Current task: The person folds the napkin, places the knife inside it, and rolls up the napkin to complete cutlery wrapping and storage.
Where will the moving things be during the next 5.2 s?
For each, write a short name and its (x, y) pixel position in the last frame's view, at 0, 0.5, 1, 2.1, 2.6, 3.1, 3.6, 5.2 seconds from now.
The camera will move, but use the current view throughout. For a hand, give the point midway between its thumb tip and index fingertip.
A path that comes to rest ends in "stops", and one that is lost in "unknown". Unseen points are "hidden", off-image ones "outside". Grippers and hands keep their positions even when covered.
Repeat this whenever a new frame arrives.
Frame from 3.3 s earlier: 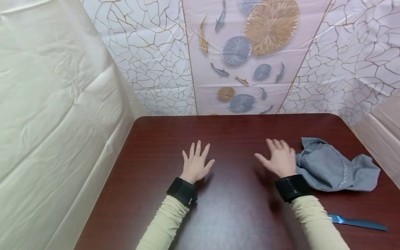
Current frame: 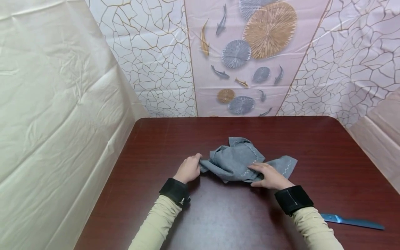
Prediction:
gray cloth napkin with white stitching: (240, 162) (236, 159) (235, 158) (230, 166) (232, 174) (231, 179) (229, 178) (233, 172)
left hand: (204, 160) (184, 159) (194, 155) (195, 146) (199, 139) (218, 163) (218, 187) (218, 165)
right hand: (252, 174) (253, 171) (254, 170) (262, 184) (256, 201) (248, 174) (252, 171) (240, 157)

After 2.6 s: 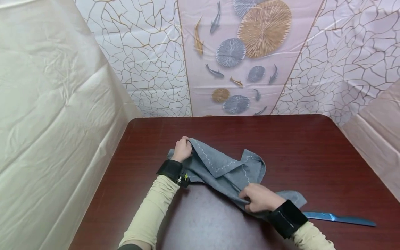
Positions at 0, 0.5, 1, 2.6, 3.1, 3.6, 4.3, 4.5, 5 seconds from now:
left hand: (194, 139) (213, 163) (214, 188) (213, 166) (188, 191) (193, 203) (187, 143) (185, 149) (190, 148)
right hand: (252, 201) (244, 175) (247, 171) (236, 158) (251, 164) (259, 160) (262, 160) stops

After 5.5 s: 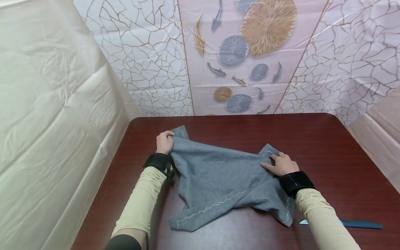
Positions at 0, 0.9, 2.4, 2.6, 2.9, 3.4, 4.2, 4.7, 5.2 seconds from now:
gray cloth napkin with white stitching: (226, 178) (234, 174) (235, 170) (234, 170) (233, 171) (233, 170) (236, 170) (237, 171) (238, 178)
left hand: (177, 134) (204, 167) (198, 171) (198, 180) (197, 200) (196, 211) (184, 191) (174, 184) (178, 190)
right hand: (269, 160) (283, 144) (300, 178) unknown

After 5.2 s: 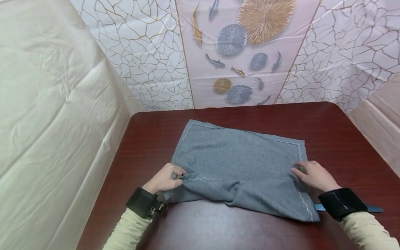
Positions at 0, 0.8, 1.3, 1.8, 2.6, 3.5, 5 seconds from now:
gray cloth napkin with white stitching: (239, 168) (236, 157) (235, 160) (238, 172) (237, 160) (235, 165) (231, 162)
left hand: (181, 180) (183, 175) (183, 182) (196, 177) (191, 164) (193, 164) (209, 130)
right hand: (293, 172) (268, 153) (286, 176) (283, 175) (276, 156) (287, 173) (261, 146)

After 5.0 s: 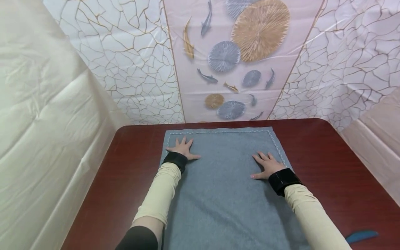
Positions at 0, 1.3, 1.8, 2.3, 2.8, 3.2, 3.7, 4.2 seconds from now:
left hand: (200, 147) (186, 172) (179, 212) outside (163, 248) outside (163, 240) (183, 214)
right hand: (254, 165) (269, 172) (258, 186) (257, 186) (257, 186) (255, 187) (246, 190) (187, 222)

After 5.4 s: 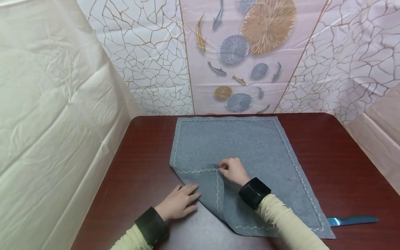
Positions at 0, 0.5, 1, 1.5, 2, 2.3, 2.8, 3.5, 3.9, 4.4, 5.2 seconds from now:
gray cloth napkin with white stitching: (236, 167) (239, 166) (241, 165) (243, 164) (245, 163) (246, 162) (249, 160) (251, 159) (254, 157) (258, 156) (262, 152)
left hand: (203, 199) (211, 190) (219, 183) (224, 180) (228, 178) (230, 177) (234, 176) (235, 175) unknown
right hand: (223, 169) (234, 161) (243, 153) (252, 147) (259, 141) (264, 138) (272, 131) (278, 126) (284, 122) (288, 117) (290, 112)

